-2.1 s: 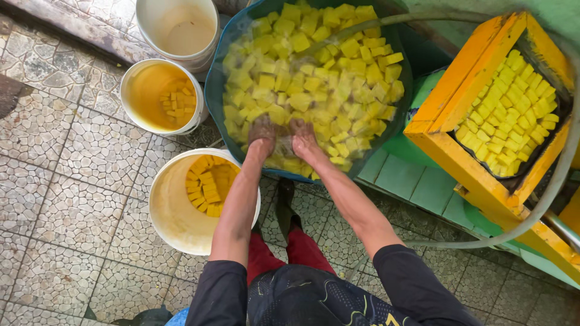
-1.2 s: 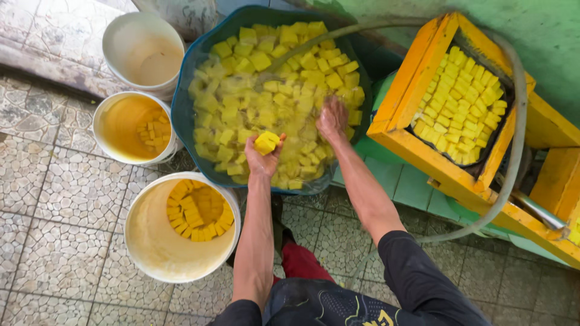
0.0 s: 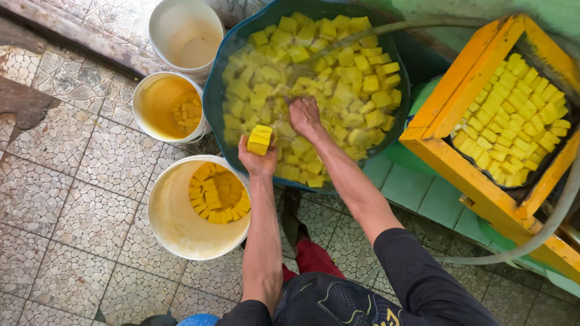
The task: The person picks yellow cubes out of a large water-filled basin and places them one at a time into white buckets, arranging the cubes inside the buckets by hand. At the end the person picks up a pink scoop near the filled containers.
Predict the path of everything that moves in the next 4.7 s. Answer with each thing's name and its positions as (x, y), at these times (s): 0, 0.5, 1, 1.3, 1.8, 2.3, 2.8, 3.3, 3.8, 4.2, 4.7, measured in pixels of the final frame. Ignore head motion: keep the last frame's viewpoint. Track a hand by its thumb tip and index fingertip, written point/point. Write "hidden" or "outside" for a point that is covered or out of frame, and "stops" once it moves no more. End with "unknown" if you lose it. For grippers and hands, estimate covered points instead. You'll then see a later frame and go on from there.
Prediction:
stack of yellow cubes: (260, 139) (266, 142) (266, 132) (242, 134) (244, 150) (245, 158) (216, 189) hidden hidden hidden hidden
left hand: (242, 134)/(257, 125) (253, 134)/(261, 127) (244, 123)/(262, 115) (224, 129)/(233, 121) (227, 149)/(237, 137) (213, 156)/(239, 139) (198, 176)/(204, 166) (180, 224)/(175, 213) (242, 179)/(237, 168) (283, 154)/(285, 139) (280, 148)/(282, 136)
right hand: (288, 107)/(284, 95) (300, 119)/(305, 108) (278, 120)/(280, 111) (273, 140)/(274, 132) (255, 142)/(257, 132) (252, 173)/(248, 148) (199, 184)/(204, 169) (214, 203)/(213, 175) (266, 165)/(269, 155) (331, 167)/(332, 155) (331, 168)/(329, 161)

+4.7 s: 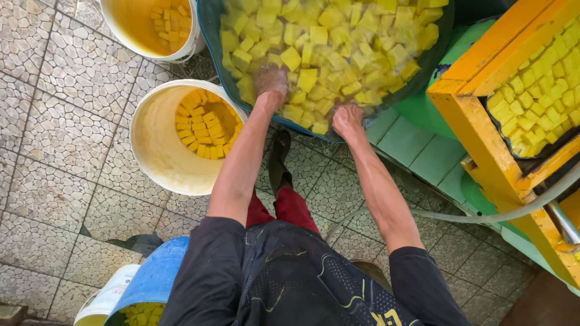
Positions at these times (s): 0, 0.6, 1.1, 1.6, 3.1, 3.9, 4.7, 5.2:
stack of yellow cubes: hidden (293, 108) (210, 112) hidden hidden hidden hidden hidden
stack of yellow cubes: hidden hidden hidden hidden (290, 78) (301, 89) (299, 90) (287, 97)
left hand: (284, 81)/(287, 66) (277, 96)/(287, 92) (182, 133)/(182, 120) (156, 163)/(159, 154) (295, 80)/(292, 63) (293, 72)/(301, 69) (279, 68)/(300, 67) (274, 83)/(284, 78)
right hand: (335, 111)/(335, 103) (289, 120)/(304, 97) (198, 115)/(209, 101) (211, 114)/(208, 97) (321, 91)/(324, 83) (339, 96)/(339, 78) unknown

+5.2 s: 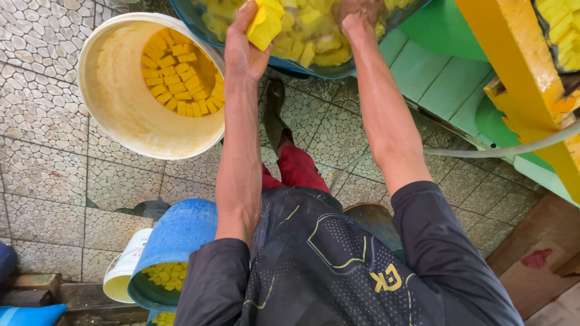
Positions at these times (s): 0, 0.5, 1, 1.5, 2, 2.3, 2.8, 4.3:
stack of yellow cubes: (266, 23) (255, 27) (214, 39) (196, 58) hidden hidden hidden hidden
left hand: (246, 4)/outside (239, 21)/(249, 10) (173, 31)/(212, 12) (159, 76)/(162, 64) (116, 107)/(117, 90) (121, 100)/(125, 85) (330, 153)/(334, 144) (310, 251)/(313, 242)

